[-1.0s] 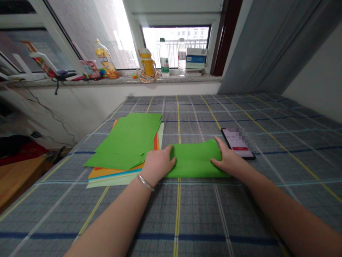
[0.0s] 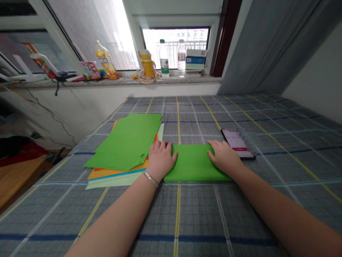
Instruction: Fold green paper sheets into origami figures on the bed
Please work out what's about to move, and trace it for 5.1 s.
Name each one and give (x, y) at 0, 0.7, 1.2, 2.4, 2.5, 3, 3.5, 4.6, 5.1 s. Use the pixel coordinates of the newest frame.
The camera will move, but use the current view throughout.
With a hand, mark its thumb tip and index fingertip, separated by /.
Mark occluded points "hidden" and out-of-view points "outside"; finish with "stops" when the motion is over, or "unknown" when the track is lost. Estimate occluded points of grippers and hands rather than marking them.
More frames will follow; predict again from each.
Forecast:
left hand: (177, 152)/(172, 145) (173, 146)/(172, 145) (174, 143)/(172, 141) (173, 142)/(173, 139) (173, 142)/(173, 138) (172, 145)/(174, 142) (173, 147)/(175, 144) (179, 150)/(187, 148) (189, 156)/(189, 148)
right hand: (208, 151)/(208, 142) (213, 146)/(212, 141) (217, 142)/(215, 139) (218, 142)/(217, 139) (217, 142)/(217, 138) (210, 143)/(208, 141) (210, 144)/(207, 143) (196, 154)/(191, 146) (195, 156)/(192, 147)

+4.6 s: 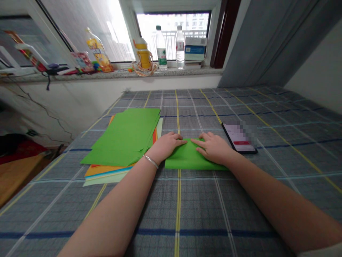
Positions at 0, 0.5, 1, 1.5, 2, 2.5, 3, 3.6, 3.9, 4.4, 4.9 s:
folded green paper sheet: (194, 154) (194, 156) (195, 156) (196, 154) (197, 157) (198, 158) (197, 158) (198, 158) (196, 158) (197, 147) (194, 141)
left hand: (178, 144)/(187, 142) (189, 151)/(190, 142) (194, 154)/(190, 142) (200, 161)/(194, 142) (200, 177)/(197, 145) (192, 179)/(192, 147) (179, 180)/(183, 147) (170, 180)/(175, 148) (178, 181)/(177, 148) (196, 170)/(194, 166) (196, 159)/(194, 157)
right hand: (196, 148)/(192, 140) (195, 150)/(192, 141) (196, 151)/(192, 141) (195, 159)/(193, 141) unknown

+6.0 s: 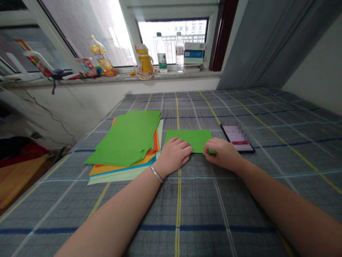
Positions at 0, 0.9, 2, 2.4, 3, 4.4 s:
folded green paper sheet: (190, 140) (187, 137) (192, 139) (196, 140) (198, 141) (198, 145)
left hand: (191, 154)/(188, 154) (184, 148)/(184, 149) (189, 153)/(188, 153) (181, 148)/(181, 149) (171, 148)/(171, 148) (170, 150)/(171, 150)
right hand: (208, 153)/(207, 155) (218, 145)/(216, 143) (199, 156)/(195, 154) (205, 153)/(201, 149) (208, 155)/(205, 154) (224, 149)/(215, 150)

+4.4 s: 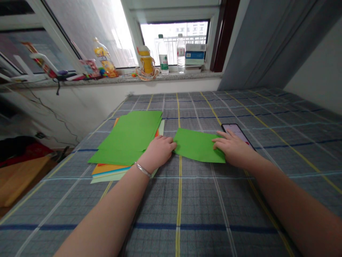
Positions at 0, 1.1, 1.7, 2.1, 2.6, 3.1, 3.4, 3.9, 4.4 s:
folded green paper sheet: (198, 146) (199, 146) (206, 149) (207, 148) (202, 152) (200, 150) stops
left hand: (171, 150)/(172, 150) (185, 147)/(192, 143) (193, 156)/(195, 142) (193, 152)/(199, 154) (194, 148)/(199, 146) (190, 141)/(193, 140) (187, 140)/(189, 137) (186, 138)/(186, 136) (184, 138)/(183, 134)
right hand: (225, 149)/(216, 150) (207, 152)/(207, 151) (213, 142)/(212, 144) (214, 140)/(214, 143) (205, 148)/(205, 146) (210, 144)/(204, 140) (211, 141)/(207, 135) (214, 137)/(213, 134) (214, 138)/(213, 136)

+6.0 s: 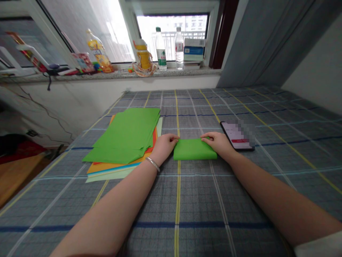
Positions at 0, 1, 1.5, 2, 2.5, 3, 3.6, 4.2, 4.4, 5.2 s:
left hand: (177, 140)/(180, 139) (180, 143)/(189, 143) (190, 146)/(190, 142) (193, 149)/(192, 144) (192, 150)/(192, 145) (195, 156)/(193, 141) (191, 165)/(191, 142) (177, 168)/(180, 142) (176, 168)/(179, 141) (190, 169)/(194, 153)
right hand: (202, 139)/(200, 139) (202, 140)/(200, 139) (202, 140)/(200, 139) (200, 143)/(196, 140) (192, 155)/(191, 143) (192, 163)/(191, 139) (196, 164)/(193, 140) (206, 163)/(201, 143) (210, 162)/(204, 144) (203, 165)/(196, 152)

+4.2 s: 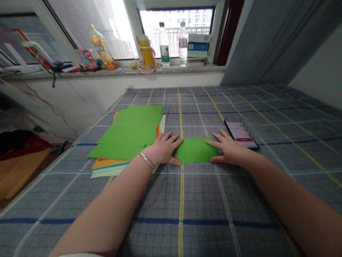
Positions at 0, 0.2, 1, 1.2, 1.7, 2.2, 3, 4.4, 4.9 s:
folded green paper sheet: (197, 150) (197, 149) (199, 151) (199, 149) (197, 144) (197, 144) (196, 142) (199, 143) (199, 147)
left hand: (180, 166)/(184, 139) (179, 165)/(183, 139) (194, 167)/(198, 151) (199, 165)/(197, 158) (199, 159)/(196, 158) (203, 159)/(196, 157) (194, 144)/(188, 145) (198, 151)/(195, 152) (195, 148)/(193, 149)
right hand: (210, 161)/(205, 141) (214, 160)/(208, 142) (207, 164)/(200, 150) (205, 163)/(202, 157) (203, 158)/(205, 159) (203, 156)/(205, 159) (210, 150)/(210, 152) (201, 152)/(196, 145) (204, 153)/(197, 147)

